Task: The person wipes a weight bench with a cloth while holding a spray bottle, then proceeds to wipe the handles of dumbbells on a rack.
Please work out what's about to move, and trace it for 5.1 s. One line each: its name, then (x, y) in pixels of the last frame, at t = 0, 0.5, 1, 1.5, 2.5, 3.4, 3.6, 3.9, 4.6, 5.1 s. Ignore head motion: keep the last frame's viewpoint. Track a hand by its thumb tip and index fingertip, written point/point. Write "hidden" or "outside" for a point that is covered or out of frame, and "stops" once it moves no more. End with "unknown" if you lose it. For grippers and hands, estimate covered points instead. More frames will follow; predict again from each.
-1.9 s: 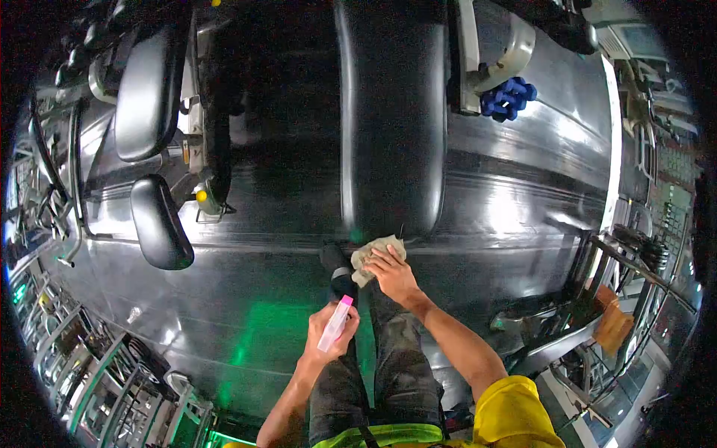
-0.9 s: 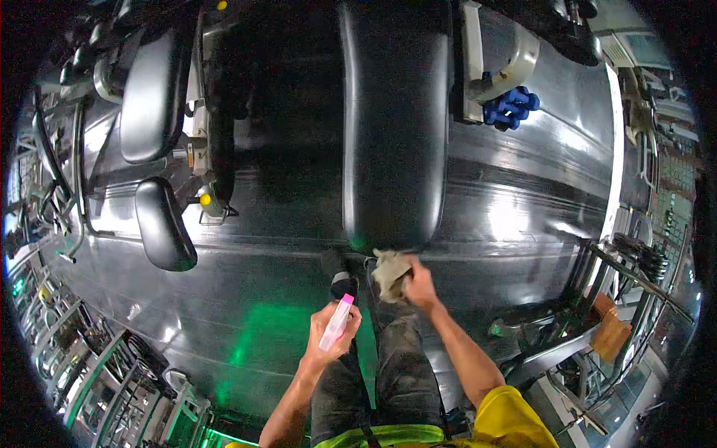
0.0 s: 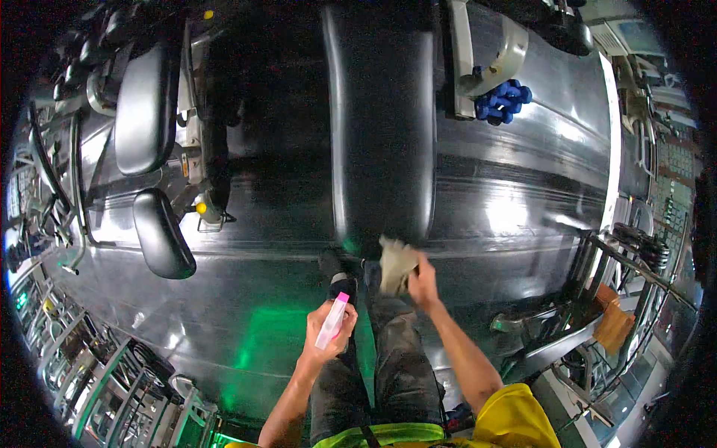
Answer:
beige cleaning cloth: (397, 264) (382, 228) (372, 211) (367, 214) (413, 155) (439, 164) (418, 184) (377, 280) (384, 205) (423, 237)
spray bottle with pink nozzle: (332, 321) (332, 324) (330, 327) (329, 326) (351, 323) (346, 329) (337, 329) (333, 329) (318, 335) (321, 335)
left hand: (352, 315)/(351, 314) (352, 319)/(352, 316) (350, 322)/(349, 319) (348, 321)/(347, 318) (372, 318)/(368, 316) (366, 326)/(364, 324) (358, 326)/(356, 325) (353, 327)/(351, 324) (338, 332)/(337, 329) (341, 334)/(339, 331)
right hand: (412, 268)/(409, 251) (381, 246)/(375, 234) (399, 199)/(405, 178) (377, 232)/(362, 219) (405, 177)/(419, 153) (437, 183)/(445, 162) (418, 208)/(421, 188) (386, 293)/(385, 276) (392, 230)/(385, 209) (427, 253)/(431, 235)

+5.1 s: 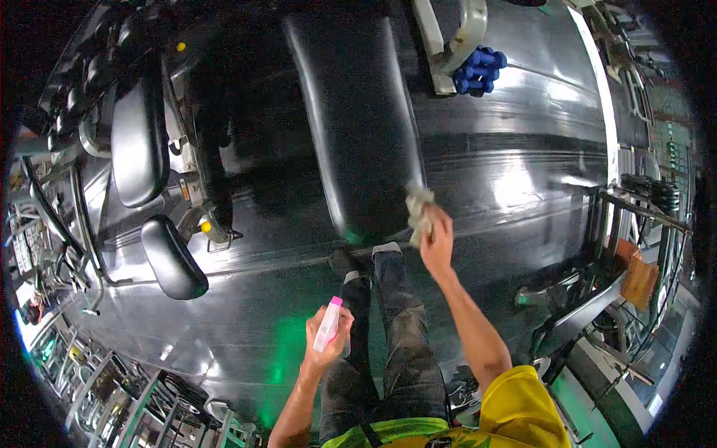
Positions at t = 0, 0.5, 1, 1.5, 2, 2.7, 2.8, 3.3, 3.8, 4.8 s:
beige cleaning cloth: (419, 213) (360, 260) (446, 195) (355, 217) (402, 283) (568, 319) (590, 329) (657, 324) (668, 141) hidden
spray bottle with pink nozzle: (328, 325) (328, 324) (333, 325) (326, 328) (335, 385) (489, 446) outside outside hidden hidden
left hand: (349, 321)/(346, 318) (348, 319)/(346, 316) (354, 320)/(351, 318) (348, 322)/(345, 319) (360, 380)/(358, 376) (513, 430)/(511, 430) (528, 437)/(526, 436) (553, 447)/(550, 447) unknown
right hand: (426, 229)/(427, 210) (365, 274)/(365, 260) (441, 200)/(447, 193) (368, 237)/(353, 224) (409, 286)/(406, 275) (581, 322)/(570, 304) (603, 330)/(593, 314) (646, 346)/(663, 314) (680, 150)/(662, 131) unknown

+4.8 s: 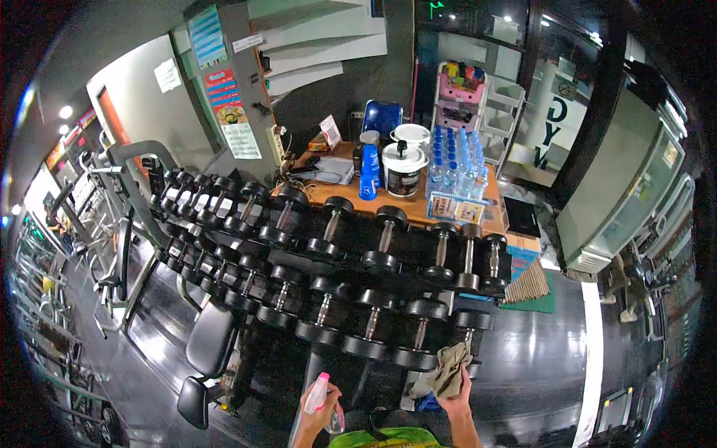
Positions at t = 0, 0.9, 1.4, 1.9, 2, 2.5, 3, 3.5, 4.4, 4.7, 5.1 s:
beige cleaning cloth: (449, 368) (428, 309) (422, 296) (439, 260) (439, 250) (380, 203) (378, 212) (413, 221) (380, 209) (389, 205) (411, 244)
spray bottle with pink nozzle: (318, 394) (322, 284) (340, 235) (374, 219) (377, 220) (376, 245) stops
left hand: (337, 393)/(334, 390) (335, 286)/(337, 283) (350, 235)/(349, 238) (382, 219)/(379, 224) (384, 220)/(381, 224) (384, 248)/(382, 249) stops
right hand: (464, 365)/(451, 357) (441, 308)/(432, 299) (427, 296)/(430, 292) (453, 257)/(443, 251) (453, 246)/(440, 242) (387, 213)/(384, 204) (369, 222)/(368, 219) (416, 224)/(420, 221) (385, 210)/(386, 211) (397, 213)/(395, 206) (409, 247)/(411, 243)

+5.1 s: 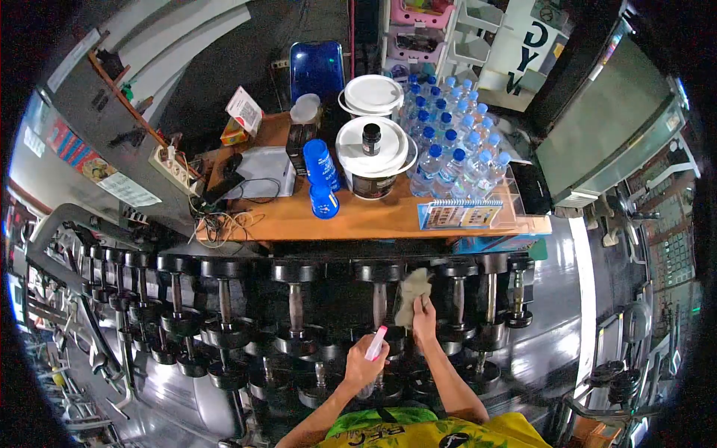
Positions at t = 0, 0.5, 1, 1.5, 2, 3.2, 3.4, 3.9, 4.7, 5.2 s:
beige cleaning cloth: (413, 295) (362, 304) (377, 290) (465, 323) (368, 302) (397, 325) (389, 322) (358, 330) (403, 344) (358, 327)
spray bottle with pink nozzle: (375, 345) (339, 370) (335, 386) (364, 357) (342, 371) (333, 387) (332, 389) (327, 395) (311, 397) (312, 399)
left hand: (387, 347)/(384, 346) (355, 369)/(350, 355) (350, 386)/(349, 379) (377, 357)/(375, 354) (357, 371)/(355, 367) (347, 389)/(346, 384) (345, 392)/(345, 387) (343, 397)/(342, 391) (325, 401)/(324, 394) (328, 402)/(325, 396)
right hand: (412, 302)/(413, 292) (382, 298)/(370, 294) (395, 289)/(384, 282) (478, 325)/(470, 315) (378, 318)/(369, 305) (414, 334)/(407, 325) (403, 335)/(398, 327) (351, 358)/(344, 348) (400, 360)/(400, 347) (350, 352)/(352, 347)

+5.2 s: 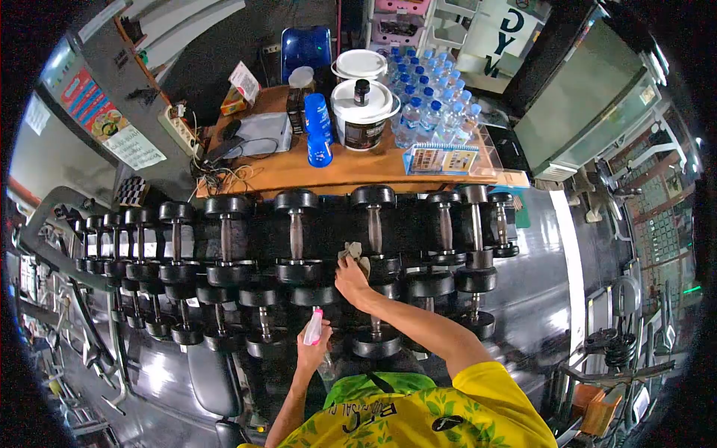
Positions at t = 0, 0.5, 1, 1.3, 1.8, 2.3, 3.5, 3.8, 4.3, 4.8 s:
beige cleaning cloth: (355, 256) (406, 267) (390, 281) (367, 306) (356, 279) (409, 262) (444, 317) (449, 318) (393, 294) (345, 289)
spray bottle with pink nozzle: (314, 327) (329, 345) (344, 356) (345, 352) (339, 364) (351, 355) (363, 337) (373, 328) (372, 327) (351, 346)
left hand: (330, 328)/(327, 323) (345, 342)/(341, 337) (359, 351)/(356, 346) (360, 349)/(357, 344) (354, 360)/(350, 355) (367, 351)/(363, 346) (374, 336)/(372, 334) (380, 329)/(377, 329) (380, 327)/(377, 325) (361, 346)/(359, 344)
right hand: (348, 282)/(350, 277) (410, 285)/(406, 272) (394, 277)/(387, 270) (386, 305)/(376, 306) (370, 279)/(363, 272) (408, 279)/(409, 262) (455, 325)/(452, 319) (459, 322)/(458, 317) (395, 308)/(389, 301) (353, 303)/(347, 298)

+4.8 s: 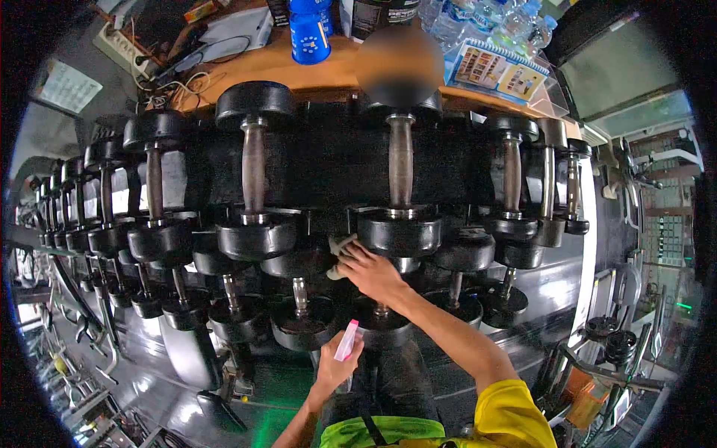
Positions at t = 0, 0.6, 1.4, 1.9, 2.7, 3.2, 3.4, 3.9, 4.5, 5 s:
beige cleaning cloth: (341, 253) (372, 260) (414, 248) (409, 259) (401, 276) (415, 267) (408, 274) (342, 270) (441, 288) (472, 334)
spray bottle with pink nozzle: (346, 342) (350, 347) (346, 353) (348, 350) (357, 345) (350, 354) (346, 360) (316, 364) (344, 360) (378, 363)
left hand: (361, 343)/(359, 339) (362, 350)/(360, 346) (359, 357)/(356, 352) (361, 353)/(359, 349) (371, 348)/(369, 344) (365, 356)/(362, 351) (360, 363)/(359, 357) (331, 368)/(331, 362) (361, 362)/(357, 361) (391, 364)/(388, 363)
right hand: (352, 276)/(342, 266) (391, 266)/(385, 259) (413, 224)/(414, 214) (398, 215)/(401, 204) (412, 294)/(400, 285) (410, 262)/(410, 256) (414, 274)/(412, 270) (359, 265)/(352, 259) (458, 295)/(452, 283) (489, 337)/(485, 319)

